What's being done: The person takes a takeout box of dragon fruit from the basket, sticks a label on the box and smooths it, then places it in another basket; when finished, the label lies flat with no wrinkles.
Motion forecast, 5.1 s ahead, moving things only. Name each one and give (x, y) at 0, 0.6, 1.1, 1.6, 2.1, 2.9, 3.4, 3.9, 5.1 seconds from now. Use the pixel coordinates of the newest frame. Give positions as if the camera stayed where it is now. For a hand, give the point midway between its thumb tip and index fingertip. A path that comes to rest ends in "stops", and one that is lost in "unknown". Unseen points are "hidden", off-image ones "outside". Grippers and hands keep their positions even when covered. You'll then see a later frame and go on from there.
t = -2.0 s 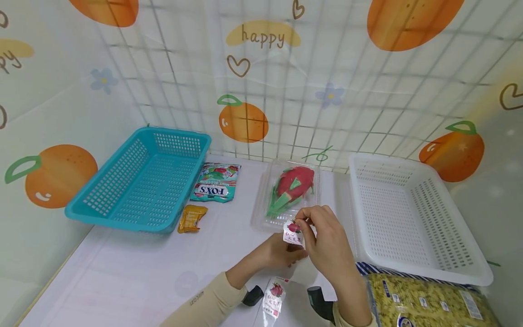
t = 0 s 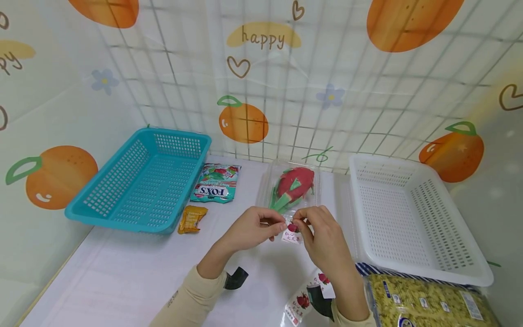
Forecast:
dragon fruit label sticker: (291, 233) (288, 225) (288, 220) (289, 219) (289, 218) (288, 211) (291, 191) (292, 181) (293, 183)
left hand: (284, 226) (281, 216) (280, 212) (285, 215) (285, 214) (283, 207) (284, 188) (287, 177) (288, 182)
right hand: (293, 221) (292, 220) (292, 216) (295, 215) (294, 214) (291, 208) (295, 189) (299, 180) (299, 184)

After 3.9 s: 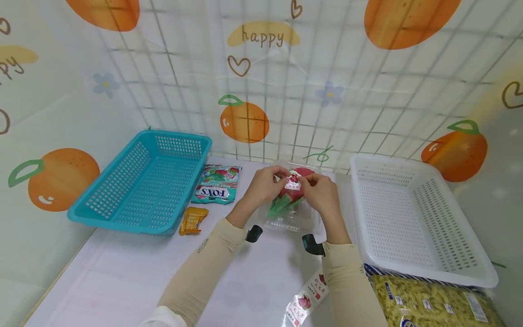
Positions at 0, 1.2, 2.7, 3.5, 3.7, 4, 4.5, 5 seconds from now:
right hand: (300, 181) (299, 185) (293, 191) (293, 183) (295, 182) (293, 182) (292, 195) (291, 188)

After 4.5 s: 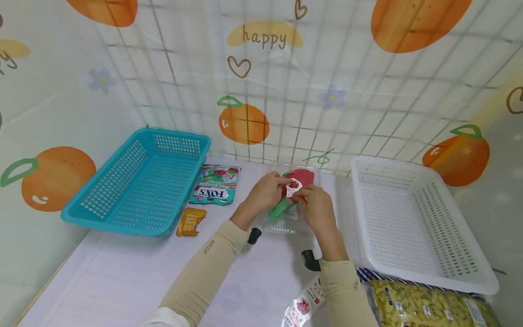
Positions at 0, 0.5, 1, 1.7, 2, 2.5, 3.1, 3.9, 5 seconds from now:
clear plastic box with dragon fruit: (288, 199) (288, 199) (288, 199) (288, 199) (288, 199) (288, 199) (291, 198) (289, 196) (283, 187)
dragon fruit label sticker: (293, 188) (294, 187) (293, 190) (295, 189) (295, 189) (295, 189) (294, 189) (291, 187) (284, 180)
left hand: (286, 183) (290, 186) (289, 188) (290, 187) (280, 181) (271, 189) (271, 190) (266, 187) (260, 180)
right hand: (293, 196) (291, 189) (288, 198) (295, 198) (322, 192) (330, 196) (317, 197) (311, 197) (306, 194)

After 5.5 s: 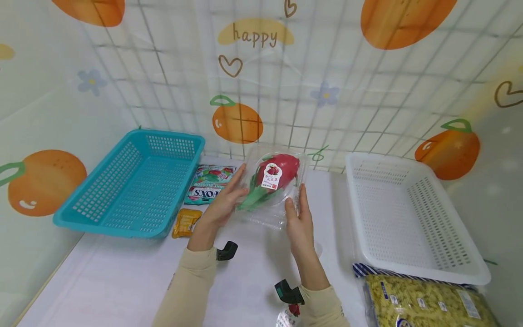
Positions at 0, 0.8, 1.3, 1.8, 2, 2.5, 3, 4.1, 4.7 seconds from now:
clear plastic box with dragon fruit: (269, 184) (236, 171) (207, 172) (176, 174) (165, 174) (145, 178) (136, 176) (135, 173) (140, 173)
dragon fruit label sticker: (271, 176) (237, 163) (207, 162) (177, 162) (166, 162) (144, 166) (134, 163) (129, 161) (135, 161)
left hand: (246, 175) (207, 163) (175, 161) (145, 163) (135, 165) (111, 169) (102, 167) (101, 164) (107, 164)
right hand: (294, 190) (262, 178) (232, 175) (203, 177) (192, 178) (170, 184) (159, 181) (149, 175) (153, 176)

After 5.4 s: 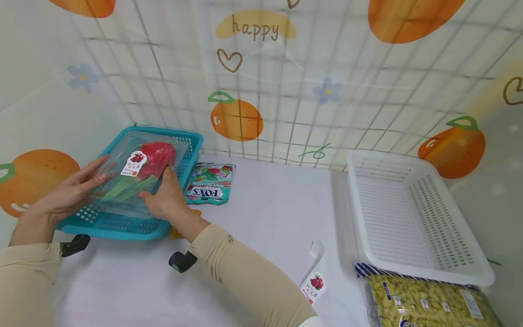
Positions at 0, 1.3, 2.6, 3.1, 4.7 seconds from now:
clear plastic box with dragon fruit: (140, 174) (139, 174) (140, 174) (137, 177) (139, 187)
dragon fruit label sticker: (134, 163) (133, 163) (136, 163) (135, 166) (139, 177)
left hand: (107, 166) (106, 166) (110, 164) (112, 169) (115, 181)

